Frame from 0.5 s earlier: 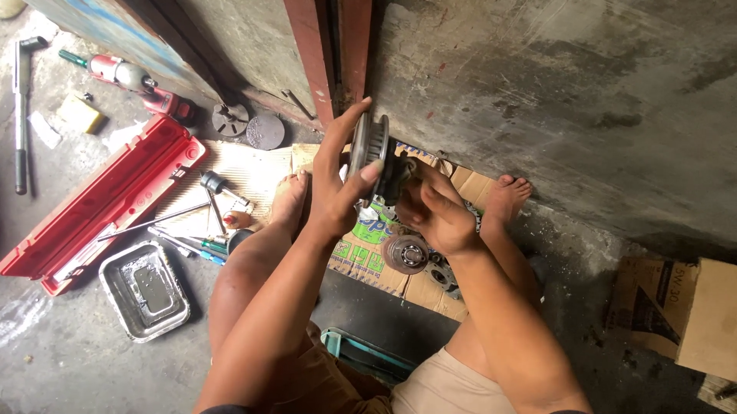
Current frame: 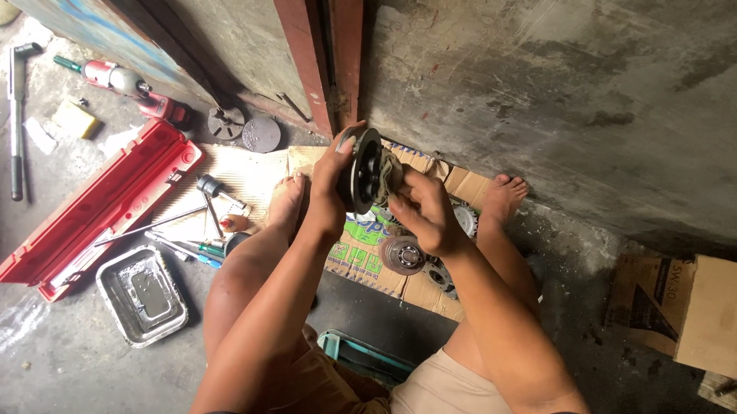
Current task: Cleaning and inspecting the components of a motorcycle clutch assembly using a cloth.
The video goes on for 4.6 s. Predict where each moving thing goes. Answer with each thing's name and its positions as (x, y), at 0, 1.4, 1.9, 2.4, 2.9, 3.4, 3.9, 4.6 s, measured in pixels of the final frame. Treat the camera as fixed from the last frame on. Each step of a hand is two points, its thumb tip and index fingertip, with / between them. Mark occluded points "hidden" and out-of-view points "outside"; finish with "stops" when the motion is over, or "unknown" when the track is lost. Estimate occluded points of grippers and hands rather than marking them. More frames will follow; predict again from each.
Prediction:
dirty olive-brown cloth: (390, 176) (404, 173) (432, 155) (374, 179) (400, 182) (401, 179) (393, 188) (397, 181)
left hand: (346, 147)/(361, 118) (361, 148)/(375, 120) (342, 139)/(360, 127) (333, 142)/(355, 134) (367, 146)/(371, 121) (378, 149)/(370, 128) stops
right hand: (388, 200)/(384, 203) (402, 171)/(408, 189) (430, 156)/(416, 166) (372, 197)/(360, 159) (457, 158)/(387, 156) (393, 173)/(392, 166) (400, 170)/(392, 178) (396, 170)/(390, 168)

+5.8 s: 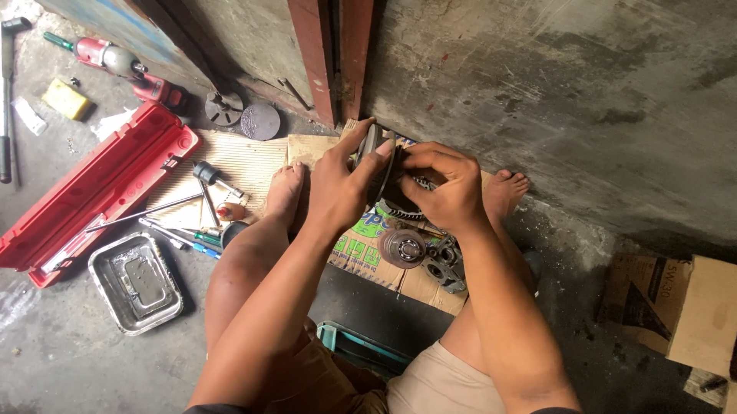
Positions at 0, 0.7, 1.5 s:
dirty olive-brown cloth: (402, 178) (426, 155) (398, 180)
left hand: (390, 143)/(374, 117) (358, 142)/(382, 108) (363, 143)/(380, 117)
right hand: (392, 174)/(401, 169) (441, 137)/(425, 137) (406, 157)/(384, 153)

